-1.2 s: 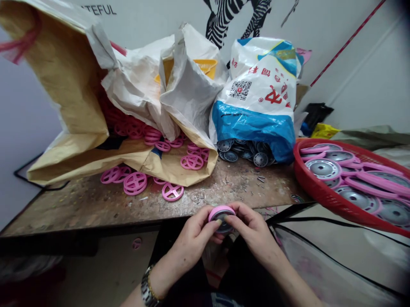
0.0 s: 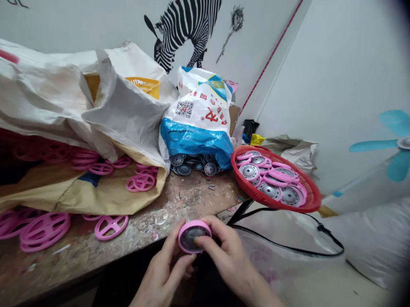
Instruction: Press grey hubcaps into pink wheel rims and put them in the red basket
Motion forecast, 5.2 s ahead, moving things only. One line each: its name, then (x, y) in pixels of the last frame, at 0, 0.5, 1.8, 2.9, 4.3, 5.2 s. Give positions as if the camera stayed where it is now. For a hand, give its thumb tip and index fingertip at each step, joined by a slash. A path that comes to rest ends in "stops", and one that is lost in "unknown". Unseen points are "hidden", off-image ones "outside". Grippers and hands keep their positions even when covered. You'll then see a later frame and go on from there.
pink wheel rim: (195, 236) (282, 173) hidden hidden hidden hidden
grey hubcap: (195, 238) (283, 173) hidden hidden hidden hidden
pink wheel rim: (111, 226) (111, 226) (109, 235) (139, 235) (138, 234) (158, 241)
grey hubcap: hidden hidden hidden hidden (189, 174) (159, 243)
left hand: (186, 251)/(183, 221) (165, 259)/(170, 240) (111, 242)/(112, 245) (141, 232)/(144, 226) (142, 232)/(146, 226) (159, 244)/(165, 235)
right hand: (199, 235)/(194, 232) (277, 179)/(273, 172) (167, 249)/(159, 251) (187, 183)/(182, 176) (194, 178)/(193, 179) (168, 237)/(169, 226)

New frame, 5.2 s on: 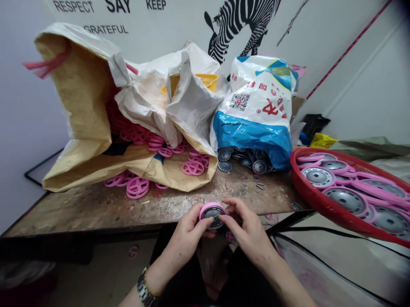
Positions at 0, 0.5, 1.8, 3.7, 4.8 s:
pink wheel rim: (212, 215) (220, 221) (264, 221) hidden hidden
grey hubcap: (213, 217) (220, 227) (263, 222) hidden hidden
pink wheel rim: (138, 186) (138, 186) (138, 186) (148, 190) (201, 216)
left hand: (214, 217)/(217, 213) (218, 225)/(223, 226) (239, 242)/(237, 211) (153, 193)/(148, 187) (201, 212)/(201, 204)
right hand: (221, 215)/(221, 207) (223, 220)/(222, 226) (268, 219)/(262, 216) (288, 198)/(278, 194) (209, 206)/(203, 205)

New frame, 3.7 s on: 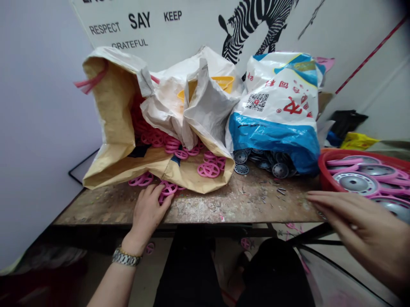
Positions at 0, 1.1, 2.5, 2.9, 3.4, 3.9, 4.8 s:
pink wheel rim: (167, 189) (219, 218) (223, 211) (230, 216) (236, 226) (233, 224) outside
grey hubcap: hidden hidden (238, 208) (231, 218) (236, 234) (233, 225) outside
left hand: (172, 193)/(166, 186) (219, 214)/(218, 206) (230, 212)/(226, 206) (233, 220)/(233, 214) (234, 223)/(241, 228) (235, 231)/(235, 212) unknown
right hand: (319, 205)/(305, 200) (227, 208)/(221, 206) (248, 204)/(248, 206) (242, 213)/(240, 206) (239, 223)/(239, 232) (238, 225)/(234, 223) outside

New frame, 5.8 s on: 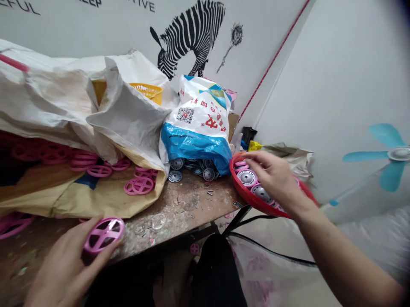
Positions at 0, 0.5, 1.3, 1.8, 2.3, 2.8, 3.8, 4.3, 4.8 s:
pink wheel rim: (104, 235) (117, 234) (142, 254) (155, 253) (157, 257) (164, 265) (252, 182) (280, 177) hidden
grey hubcap: (209, 174) (201, 187) (174, 229) (162, 248) (162, 259) (167, 273) (252, 183) (280, 176) hidden
pink wheel rim: (13, 224) (13, 224) (13, 224) (13, 224) (13, 224) (13, 224) (13, 224) (13, 224) (48, 226)
left hand: (119, 237)/(110, 215) (132, 239)/(120, 216) (157, 261)/(151, 223) (168, 264)/(159, 226) (163, 255)/(169, 247) (166, 256)/(169, 268) (165, 267)/(171, 238) (94, 260)/(102, 243) (55, 235)/(52, 223)
right hand: (246, 161)/(240, 158) (211, 175)/(207, 170) (176, 219)/(186, 223) (165, 241)/(173, 241) (167, 248)/(164, 246) (171, 254)/(170, 265) (252, 179)/(251, 176) (278, 170)/(276, 170) unknown

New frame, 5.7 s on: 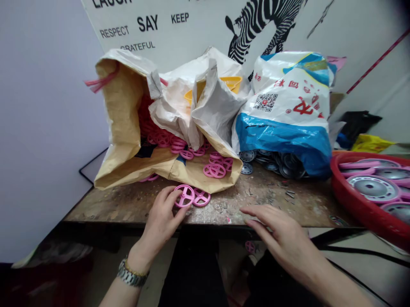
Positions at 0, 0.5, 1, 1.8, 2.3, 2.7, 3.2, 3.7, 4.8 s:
pink wheel rim: (184, 196) (234, 215) (224, 203) (224, 202) (243, 216) (246, 218) (254, 232) (259, 235) (280, 253)
grey hubcap: hidden hidden hidden (264, 176) (265, 215) (257, 221) (252, 233) (256, 242) (270, 249)
left hand: (187, 203)/(185, 193) (235, 225)/(231, 207) (226, 203)/(223, 205) (228, 204)/(223, 205) (229, 219)/(242, 218) (247, 238)/(237, 205) (251, 234)/(254, 225) (252, 232)/(254, 244) (264, 252)/(258, 223)
right hand: (249, 220)/(240, 213) (238, 209)/(232, 206) (251, 167)/(252, 165) (265, 173)/(271, 181) (271, 211)/(264, 213) (264, 216)/(265, 224) (257, 225)/(256, 221) (258, 234)/(257, 240) (281, 251)/(271, 243)

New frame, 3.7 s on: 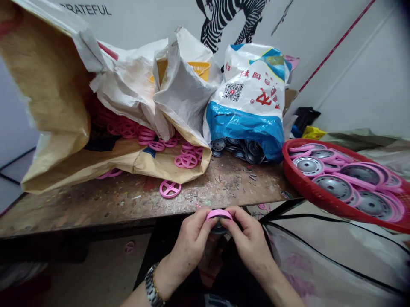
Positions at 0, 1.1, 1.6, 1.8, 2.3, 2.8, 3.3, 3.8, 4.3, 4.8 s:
pink wheel rim: (219, 218) (230, 227) (394, 162) (377, 167) hidden hidden hidden hidden hidden hidden
grey hubcap: (219, 225) (230, 229) (394, 162) (377, 165) hidden hidden hidden hidden hidden hidden
left hand: (215, 217)/(218, 227) (225, 233)/(223, 208) (176, 195)/(170, 184) unknown
right hand: (221, 218)/(220, 224) (238, 230)/(231, 224) (398, 161)/(397, 153) (376, 163)/(371, 162) (338, 196)/(325, 190) (298, 213)/(289, 208) (283, 223)/(275, 220) (272, 231)/(262, 230) (266, 233)/(257, 232) (262, 236)/(252, 235)

